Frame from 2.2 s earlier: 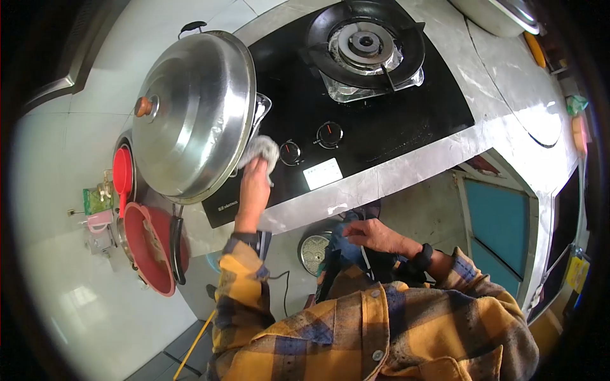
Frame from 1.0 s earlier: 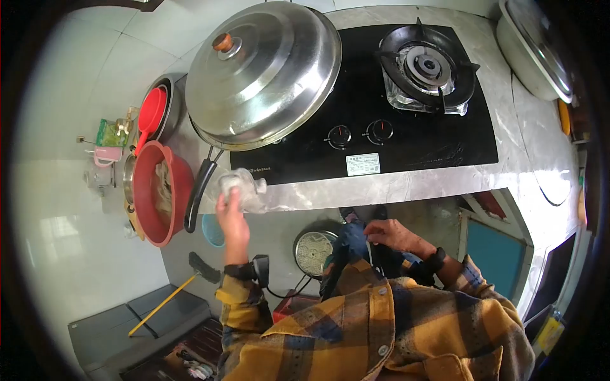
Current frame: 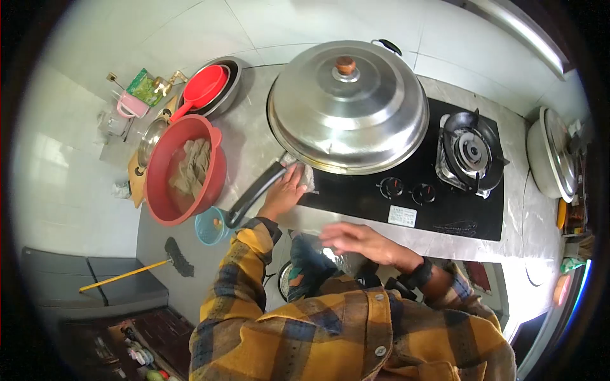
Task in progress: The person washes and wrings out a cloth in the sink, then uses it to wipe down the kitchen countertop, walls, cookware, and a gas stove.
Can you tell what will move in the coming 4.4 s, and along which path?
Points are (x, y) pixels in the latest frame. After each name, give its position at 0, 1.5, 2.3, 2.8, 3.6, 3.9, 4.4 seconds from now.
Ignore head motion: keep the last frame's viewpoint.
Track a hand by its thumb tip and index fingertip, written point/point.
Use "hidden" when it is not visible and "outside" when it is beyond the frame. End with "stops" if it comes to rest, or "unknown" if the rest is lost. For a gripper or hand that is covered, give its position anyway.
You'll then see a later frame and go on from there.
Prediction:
grey-white wiping cloth: (298, 173) (284, 109) (303, 82) (291, 93) (283, 124) (279, 170) (310, 250)
left hand: (303, 188)/(300, 168) (291, 119)/(296, 105) (309, 81)/(310, 77) (298, 95)/(302, 88) (294, 123)/(293, 110) (282, 181)/(280, 165) (302, 228)/(302, 217)
right hand: (337, 241)/(325, 230) (275, 184)/(283, 186) (274, 183)/(281, 185) (275, 184)/(282, 186) (275, 182)/(279, 187) (280, 186)/(281, 193) (287, 203)/(282, 212)

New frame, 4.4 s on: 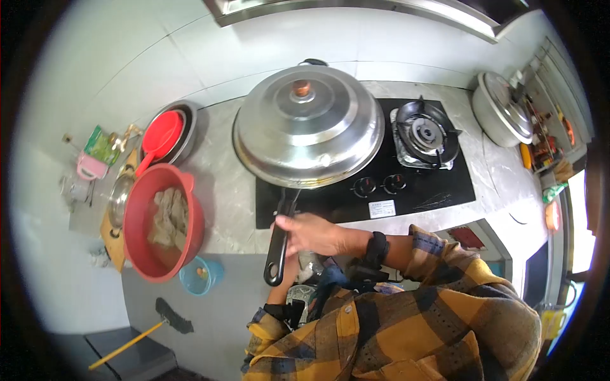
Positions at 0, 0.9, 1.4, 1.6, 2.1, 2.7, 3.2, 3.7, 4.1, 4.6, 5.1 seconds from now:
grey-white wiping cloth: (309, 264) (457, 137) (444, 79) (435, 93) (405, 89) (444, 87) (432, 86) (345, 88) (319, 85) (365, 84) (329, 84)
left hand: (295, 246)/(292, 236) (425, 173)/(430, 170) (419, 187)/(415, 181) (410, 193)/(402, 190) (405, 189)/(398, 190) (415, 179)/(406, 181) (412, 183)/(405, 184) (399, 184)/(392, 191) (394, 186)/(387, 191) (401, 195)/(390, 195) unknown
right hand: (282, 221)/(277, 232) (465, 141)/(464, 130) (450, 76)/(447, 76) (445, 86)/(443, 82) (408, 98)/(399, 91) (449, 92)/(444, 87) (437, 90)/(437, 85) (360, 91)/(346, 90) (334, 92)/(322, 95) (377, 91)/(364, 90) (343, 87)/(339, 86)

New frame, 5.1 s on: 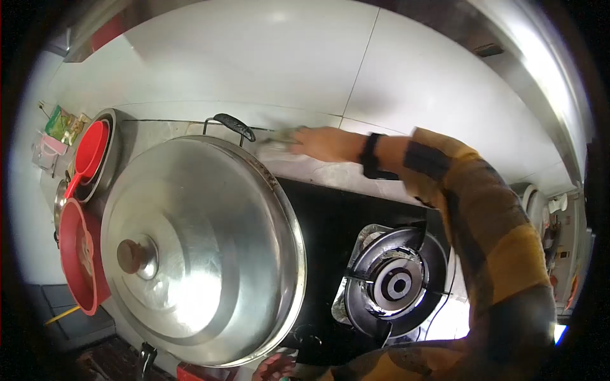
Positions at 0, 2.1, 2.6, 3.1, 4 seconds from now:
grey-white wiping cloth: (281, 143) (345, 107) (333, 119) (323, 130) (416, 191)
right hand: (303, 155)/(300, 151) (372, 119)/(352, 115) unknown

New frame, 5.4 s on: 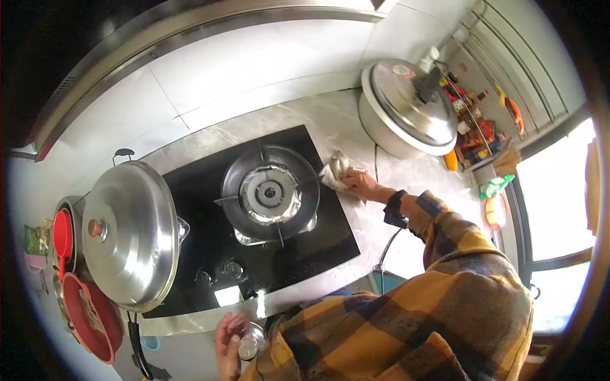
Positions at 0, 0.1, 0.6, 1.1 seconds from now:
grey-white wiping cloth: (336, 172) (347, 194) (362, 257) (295, 289)
left hand: (235, 337)/(227, 314) (223, 340)/(216, 316) (201, 374)/(193, 353) outside
right hand: (349, 190)/(346, 185) (358, 211)/(356, 206) (361, 275)/(359, 271) (303, 304)/(296, 300)

